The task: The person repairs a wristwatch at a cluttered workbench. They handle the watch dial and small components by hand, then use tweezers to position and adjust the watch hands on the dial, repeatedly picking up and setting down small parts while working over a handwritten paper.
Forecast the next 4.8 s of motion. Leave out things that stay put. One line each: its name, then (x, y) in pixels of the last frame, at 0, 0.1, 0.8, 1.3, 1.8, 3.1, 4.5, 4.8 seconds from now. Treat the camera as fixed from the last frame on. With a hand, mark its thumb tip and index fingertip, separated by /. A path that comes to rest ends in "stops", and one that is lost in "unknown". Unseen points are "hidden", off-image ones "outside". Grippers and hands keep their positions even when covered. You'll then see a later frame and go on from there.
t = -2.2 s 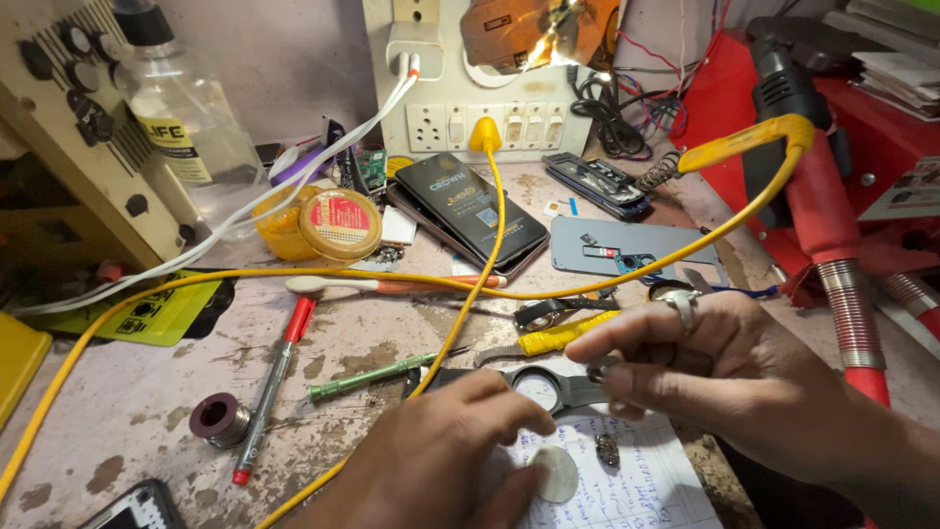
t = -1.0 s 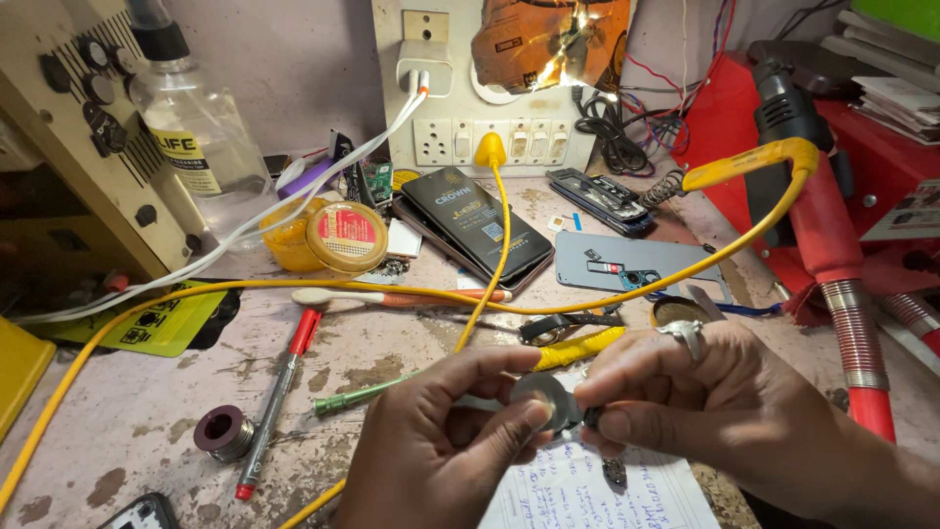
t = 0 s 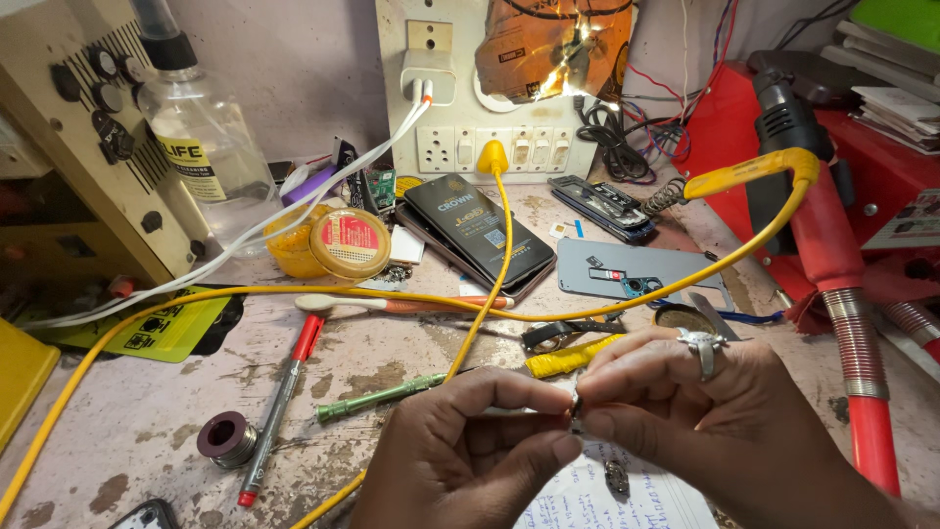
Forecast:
small dark watch movement: (577, 411) (575, 416) (569, 425) (582, 410) (581, 391) (568, 412) (574, 394) (581, 404)
left hand: (566, 451)/(566, 411) (565, 452)/(563, 413) (575, 464)/(556, 380) (585, 459)/(550, 378) (579, 454)/(545, 355) (583, 450)/(556, 374) (552, 407)/(574, 359) (566, 421)/(585, 376)
right hand: (600, 430)/(592, 401) (601, 435)/(586, 406) (603, 438)/(587, 412) (614, 421)/(587, 389) (621, 402)/(599, 385) (604, 424)/(583, 397) (618, 414)/(593, 382) (603, 418)/(592, 365)

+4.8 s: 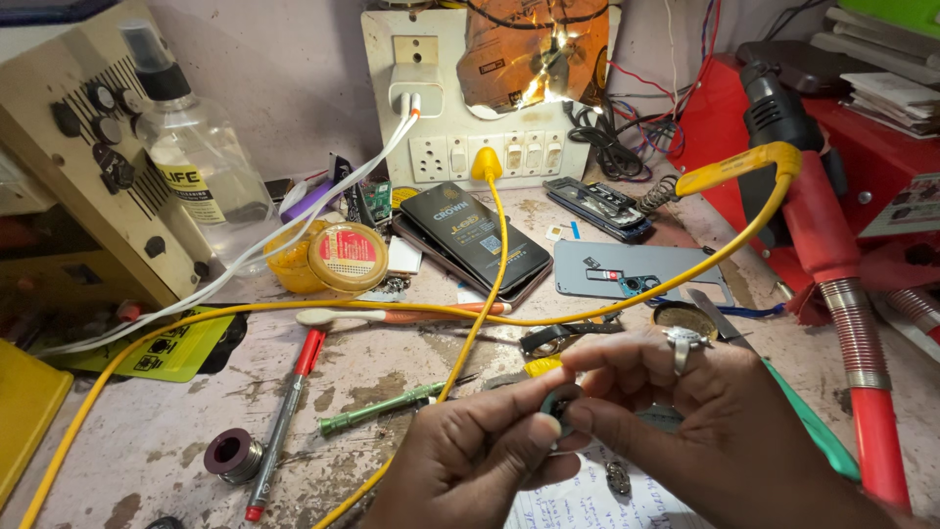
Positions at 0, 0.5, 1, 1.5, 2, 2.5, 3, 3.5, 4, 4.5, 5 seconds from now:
black round watch dial: (560, 410) (556, 420) (556, 401) (552, 405) (549, 424) (551, 435) (547, 474) (541, 479) stops
left hand: (548, 427)/(569, 381) (543, 431)/(521, 381) (533, 422)/(516, 335) (523, 419)/(508, 330) (530, 423)/(518, 347) (535, 430)/(527, 365) (527, 455)/(519, 354) (508, 440)/(522, 374) (546, 516)/(532, 384) (537, 518)/(517, 366) (533, 523)/(521, 379)
right hand: (586, 423)/(574, 371) (588, 444)/(601, 411) (588, 424)/(589, 409) (581, 449)/(582, 418) (593, 424)/(575, 392) (580, 439)/(560, 381) (582, 504)/(552, 442) (588, 476)/(559, 438) (584, 483)/(558, 465) (620, 485)/(562, 471) (602, 419)/(598, 408)

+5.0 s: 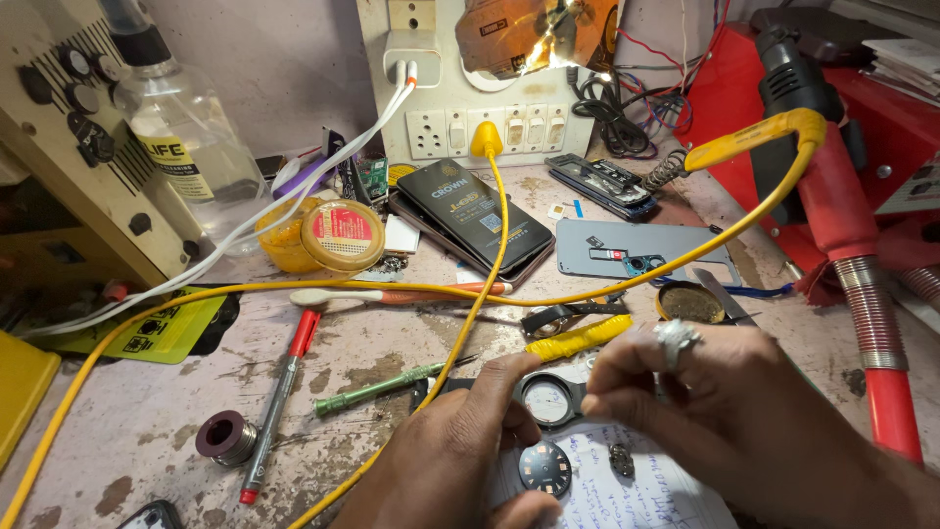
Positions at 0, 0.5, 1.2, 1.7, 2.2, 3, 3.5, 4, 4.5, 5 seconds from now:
black round watch dial: (545, 469) (569, 439) (575, 434) (583, 447) (573, 420) (581, 440) (570, 414) (575, 405) (566, 406) (584, 403)
left hand: (538, 509)/(525, 360) (561, 483)/(547, 339) (584, 474)/(507, 319) (587, 484)/(533, 330) (580, 468)/(498, 310) (588, 497)/(547, 351) (575, 471)/(483, 290) (573, 434)/(509, 289) (549, 394)/(519, 313) (546, 447)/(543, 339)
right hand: (613, 402)/(609, 389) (608, 417)/(593, 373) (658, 335)/(628, 317) (589, 431)/(588, 441) (606, 391)/(567, 406) (593, 458)/(559, 437) (629, 399)/(555, 380) (616, 368)/(583, 394) (591, 417)/(557, 373) (582, 425)/(554, 406)

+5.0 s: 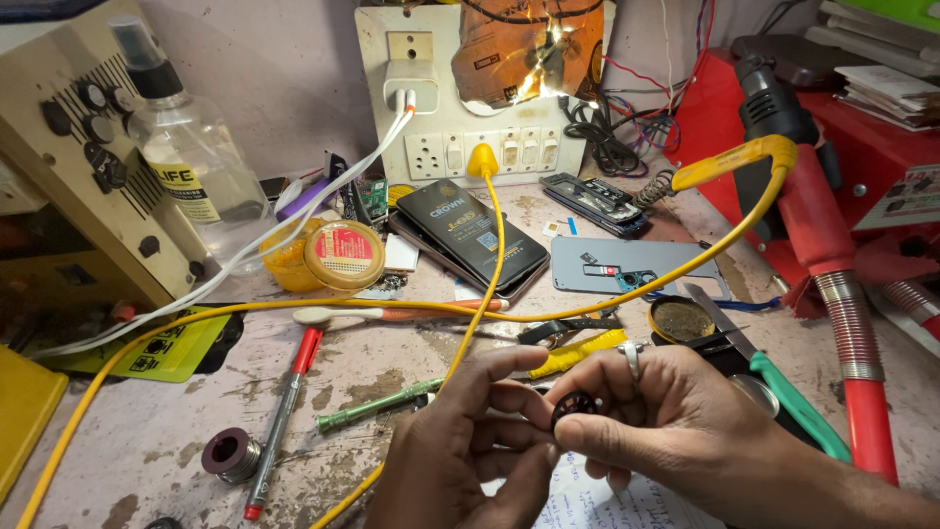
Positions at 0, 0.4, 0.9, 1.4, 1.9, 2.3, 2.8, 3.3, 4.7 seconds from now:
black round watch dial: (576, 416) (565, 426) (548, 465) (553, 477) (538, 487) stops
black watch case with strap: (550, 410) (550, 410) (550, 410) (550, 410) (550, 410) (550, 410) (530, 418) stops
black tweezers: hidden hidden (659, 360) (659, 360) (659, 360) (637, 348) (633, 384) (612, 401) (622, 397)
left hand: (539, 458)/(535, 355) (540, 433)/(531, 357) (523, 456)/(528, 422) (527, 465)/(530, 448) (491, 393)/(497, 366) (507, 441)/(504, 362) (494, 451)/(499, 367) (499, 452)/(502, 362) (501, 454)/(496, 356)
right hand: (572, 435)/(547, 418) (580, 460)/(537, 424) (669, 331)/(644, 324) (726, 309)/(708, 289) (686, 367)/(700, 350) (655, 378)/(627, 336) (608, 407)/(598, 374) (591, 442)/(580, 421) (612, 438)/(609, 427)

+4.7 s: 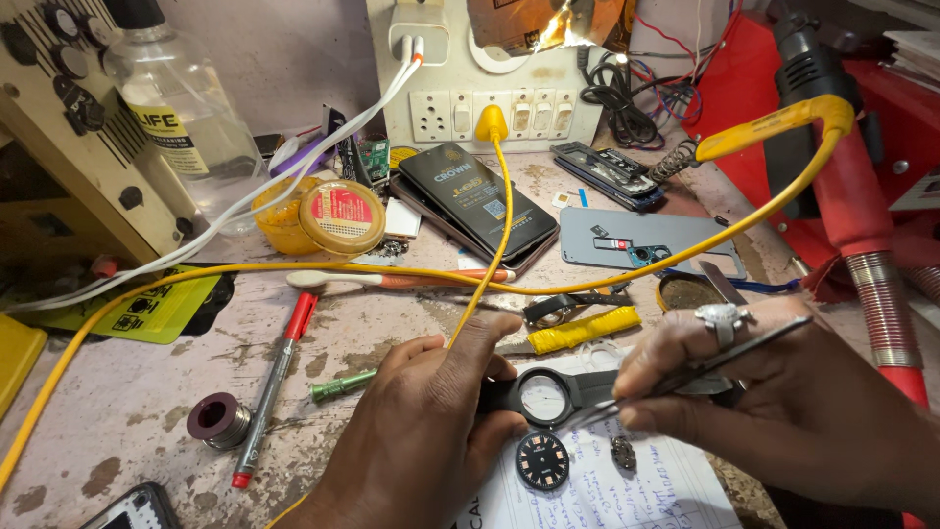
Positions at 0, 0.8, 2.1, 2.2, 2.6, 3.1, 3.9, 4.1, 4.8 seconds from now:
black tweezers: (687, 375) (663, 387) (679, 373) (679, 376) (665, 375) (662, 394) (658, 403) (661, 402) (700, 357)
left hand: (511, 432)/(511, 326) (523, 442)/(523, 321) (521, 408)/(517, 393) (523, 410)/(516, 395) (523, 428)/(521, 368) (522, 442)/(529, 349) stops
right hand: (642, 421)/(639, 408) (600, 423)/(594, 396) (621, 415)/(611, 384) (613, 419)/(612, 390) (612, 419)/(605, 387) (613, 441)/(601, 412) (610, 440)/(601, 417) (609, 439)/(600, 417) (641, 406)/(638, 379)

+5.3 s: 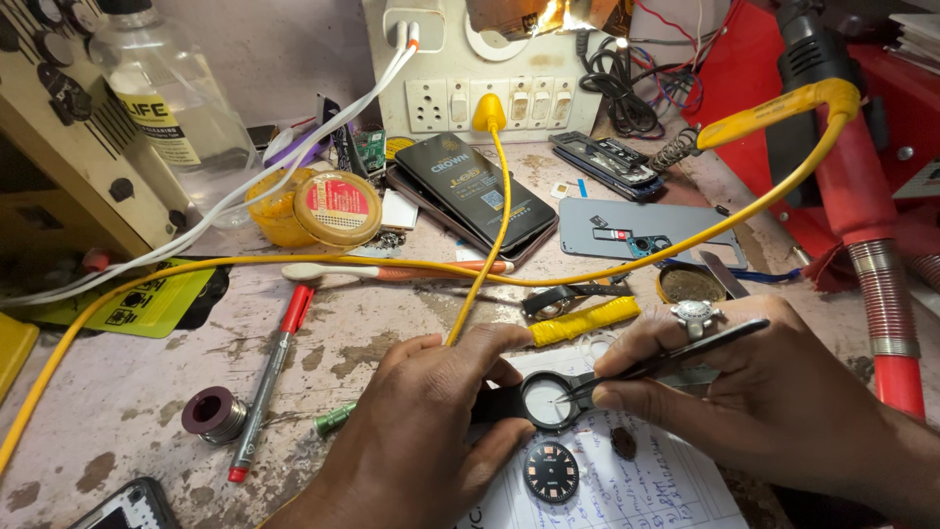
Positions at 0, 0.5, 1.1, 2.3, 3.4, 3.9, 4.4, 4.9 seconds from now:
black round watch dial: (551, 472) (551, 472) (551, 472) (544, 452) stops
black watch case with strap: (548, 401) (541, 390) (547, 376) stops
black tweezers: (664, 360) (700, 366) (694, 367) (687, 398) (699, 374) (675, 356) (671, 354) (642, 350)
left hand: (516, 437)/(523, 340) (508, 425)/(509, 338) (597, 511)/(542, 424) (542, 502)/(543, 382) (585, 510)/(527, 412) (584, 511)/(515, 423) (559, 501)/(541, 434) (557, 505)/(544, 423)
right hand: (619, 403)/(614, 377) (641, 413)/(644, 397) (646, 416)/(654, 392) (647, 446)/(643, 432) (650, 428)/(648, 411) (637, 408)/(633, 397) (631, 402)/(631, 386) (615, 381)/(610, 379)

